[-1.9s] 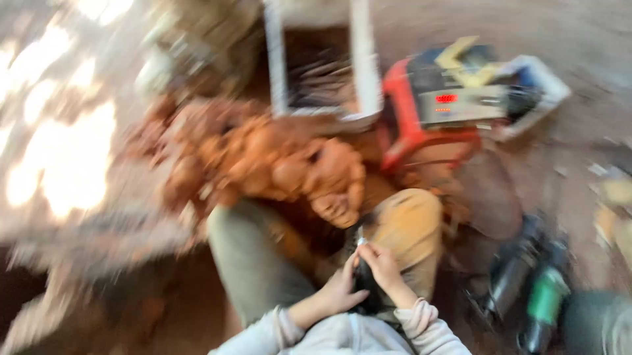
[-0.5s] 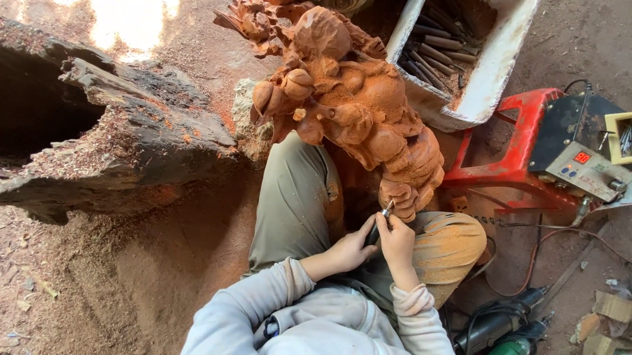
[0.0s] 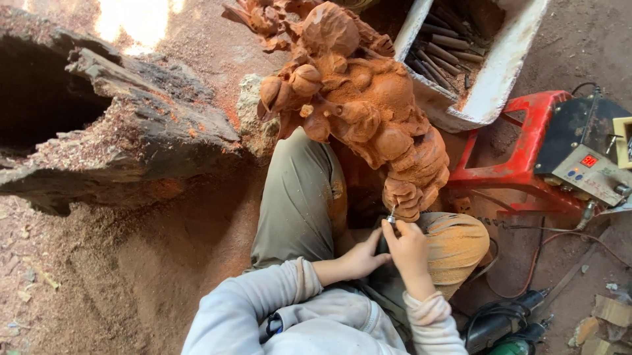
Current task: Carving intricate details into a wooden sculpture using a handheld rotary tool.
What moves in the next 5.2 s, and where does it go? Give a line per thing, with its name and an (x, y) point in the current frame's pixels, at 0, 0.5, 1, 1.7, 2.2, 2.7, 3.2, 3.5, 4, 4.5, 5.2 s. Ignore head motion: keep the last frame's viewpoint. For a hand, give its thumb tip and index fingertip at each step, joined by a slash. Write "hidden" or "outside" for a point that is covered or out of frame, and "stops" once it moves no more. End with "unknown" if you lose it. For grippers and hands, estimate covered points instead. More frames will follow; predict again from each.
black handheld rotary carving tool: (384, 243) (404, 258) (404, 258) (382, 243) (380, 232) (379, 231) (380, 231) (379, 229) (379, 232) (374, 238) (368, 247)
left hand: (391, 258)/(385, 232) (411, 251)/(406, 240) (413, 251)/(407, 242) (392, 250)/(383, 232) (384, 241)/(379, 224) (383, 240)/(377, 222) (383, 242)/(377, 223) (384, 241)/(378, 225) (381, 244)/(375, 224) (375, 250)/(369, 233) (377, 252)/(367, 239)
right hand: (382, 222)/(393, 235) (386, 216)/(405, 235) (390, 216)/(406, 235) (381, 215)/(391, 231) (383, 210)/(394, 231) (381, 210)/(393, 228) (381, 211)/(392, 228) (381, 208)/(391, 227) (384, 210)/(388, 228) (379, 218)/(377, 228) (378, 215)/(372, 225)

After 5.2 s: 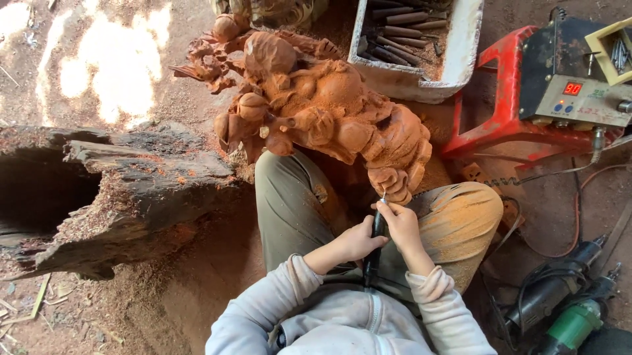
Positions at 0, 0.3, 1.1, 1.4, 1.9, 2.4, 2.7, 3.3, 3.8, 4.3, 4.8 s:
black handheld rotary carving tool: (376, 237) (378, 238) (379, 238) (373, 234) (365, 232) (363, 231) (361, 231) (367, 221) stops
left hand: (384, 240)/(375, 229) (386, 240)/(376, 229) (389, 243)/(378, 232) (381, 243)/(372, 231) (368, 241)/(361, 226) (364, 241)/(357, 225) (366, 243)/(358, 230) (370, 230)/(365, 216) (366, 232)/(362, 215) (368, 231)/(362, 214) (375, 233)/(368, 218)
right hand: (376, 203)/(375, 214) (376, 202)/(375, 214) (377, 204)/(373, 212) (375, 203)/(373, 217) (371, 201)/(378, 222) (367, 202)/(378, 224) (363, 207)/(364, 216) (369, 201)/(375, 213) stops

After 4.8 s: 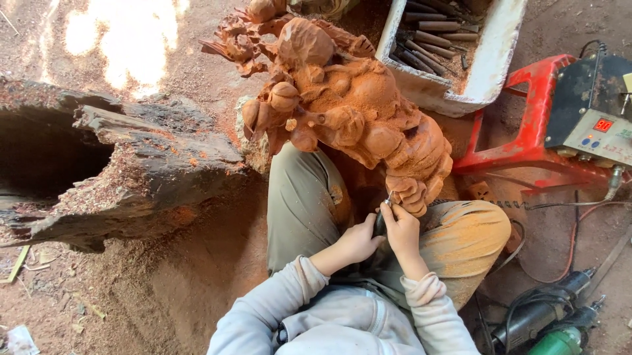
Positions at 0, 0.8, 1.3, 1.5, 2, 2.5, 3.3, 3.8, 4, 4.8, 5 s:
left hand: (382, 239)/(375, 223) (383, 237)/(379, 221) (380, 232)/(374, 214) (377, 229)/(372, 211) (378, 232)/(371, 214) (379, 226)/(370, 207) (384, 234)/(378, 217) stops

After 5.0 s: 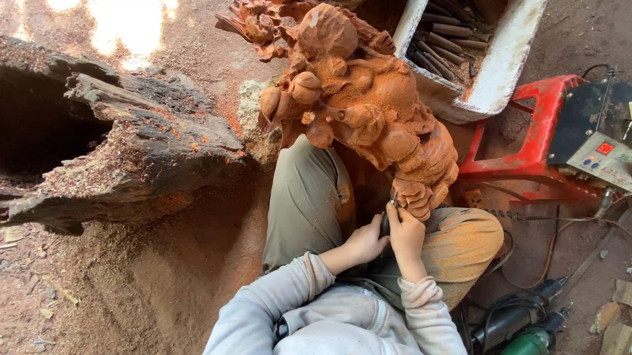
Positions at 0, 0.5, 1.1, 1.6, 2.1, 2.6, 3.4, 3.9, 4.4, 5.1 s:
black handheld rotary carving tool: (384, 226) (385, 223) (382, 221) (383, 215) (380, 213) (379, 214) (387, 244) (384, 245) (379, 246) (377, 241)
left hand: (387, 238)/(378, 220) (387, 236)/(378, 217) (384, 232)/(377, 211) (382, 228)/(376, 209) (375, 225)/(370, 205) (378, 228)/(371, 208) (389, 258)/(383, 237) (385, 258)/(379, 239) (387, 256)/(385, 240) (384, 250)/(378, 231)
right hand: (388, 206)/(389, 217) (388, 205)/(388, 214) (387, 201)/(387, 212) (391, 194)/(390, 208) (388, 193)/(384, 205) (384, 194)/(382, 208) (392, 223)/(390, 237) (390, 224)/(389, 235) (380, 225)/(389, 234) (381, 219)/(388, 229)

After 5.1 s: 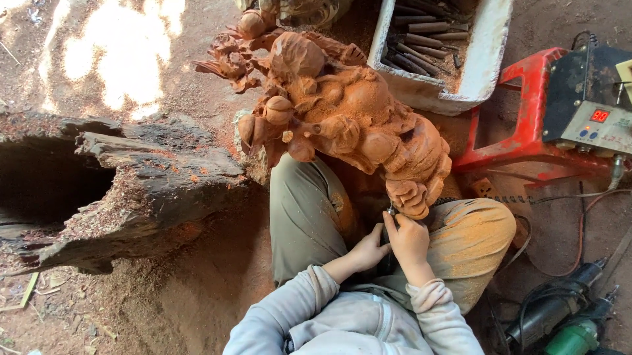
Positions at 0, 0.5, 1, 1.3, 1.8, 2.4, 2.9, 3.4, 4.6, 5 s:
black handheld rotary carving tool: (385, 238) (384, 236) (380, 237) (367, 232) (366, 229) (370, 229) (371, 232) (372, 233) (381, 239) (381, 239)
left hand: (392, 244)/(385, 227) (390, 245)/(384, 230) (387, 246)/(381, 233) (376, 242)/(372, 232) (370, 237)/(359, 225) (374, 237)/(361, 225) (378, 239)/(366, 226) (381, 243)/(369, 229) (389, 247)/(383, 230) (386, 246)/(381, 230)
right hand: (384, 215)/(395, 224) (384, 215)/(394, 222) (375, 216)/(384, 228) (377, 214)/(371, 220) (376, 209)/(377, 228) (381, 207)/(381, 227) (381, 208)/(378, 223) (377, 208)/(373, 222) (384, 214)/(384, 226) (384, 216)/(386, 229)

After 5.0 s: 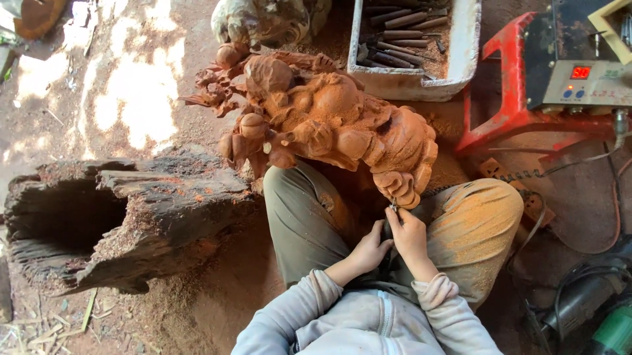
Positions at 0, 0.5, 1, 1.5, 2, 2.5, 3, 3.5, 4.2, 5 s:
right hand: (386, 211)/(392, 224) (386, 211)/(391, 218) (388, 211)/(393, 216) (389, 212)/(394, 215) (388, 210)/(393, 215) (388, 210)/(393, 216) (385, 213)/(393, 217) (387, 212)/(395, 216) (386, 212)/(396, 216) (402, 219)/(388, 225)

